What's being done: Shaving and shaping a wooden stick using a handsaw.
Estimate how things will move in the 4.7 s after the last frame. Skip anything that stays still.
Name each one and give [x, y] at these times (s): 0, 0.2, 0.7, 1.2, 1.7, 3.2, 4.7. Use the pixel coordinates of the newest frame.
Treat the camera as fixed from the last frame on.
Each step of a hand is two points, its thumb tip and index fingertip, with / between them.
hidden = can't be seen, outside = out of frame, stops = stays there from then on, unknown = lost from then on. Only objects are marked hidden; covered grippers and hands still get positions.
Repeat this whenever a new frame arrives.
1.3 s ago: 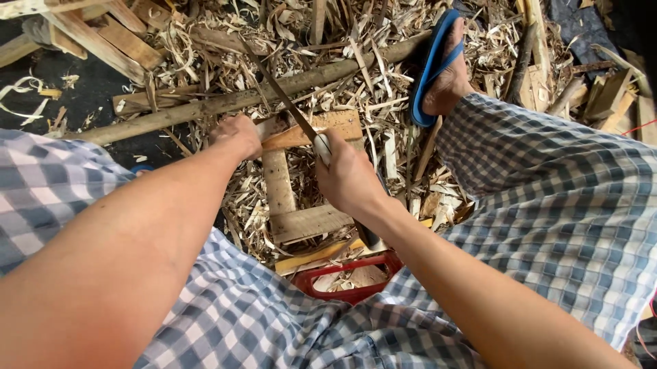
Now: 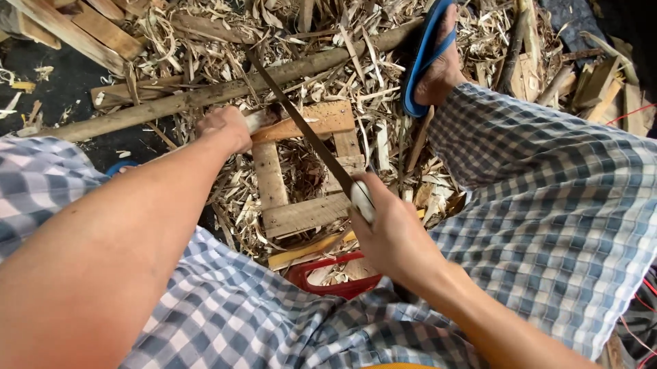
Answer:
handsaw with white and black handle: [334, 166] [295, 120] [294, 121] [295, 121] [300, 126] [324, 160] [325, 164]
right hand: [347, 209]/[341, 175] [301, 147]/[306, 130] [303, 150]/[305, 133] [305, 155]/[306, 136] [311, 163]/[312, 140] [339, 203]/[336, 173] [347, 214]/[339, 177]

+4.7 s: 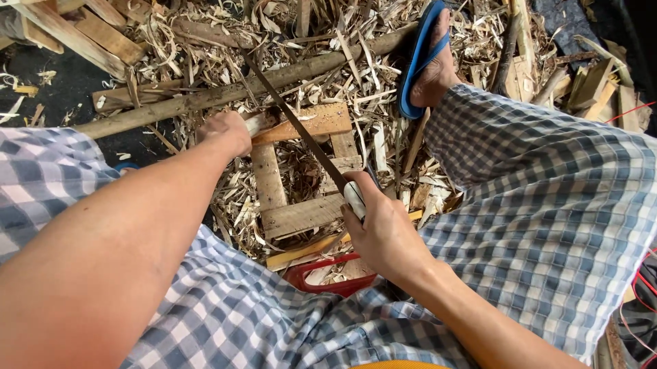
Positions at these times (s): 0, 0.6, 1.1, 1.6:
left hand: [240, 143]/[229, 136] [240, 128]/[233, 131] [242, 151]/[232, 136] [247, 147]/[230, 134]
right hand: [348, 212]/[340, 176] [345, 205]/[339, 172] [340, 205]/[336, 171] [334, 204]/[332, 171]

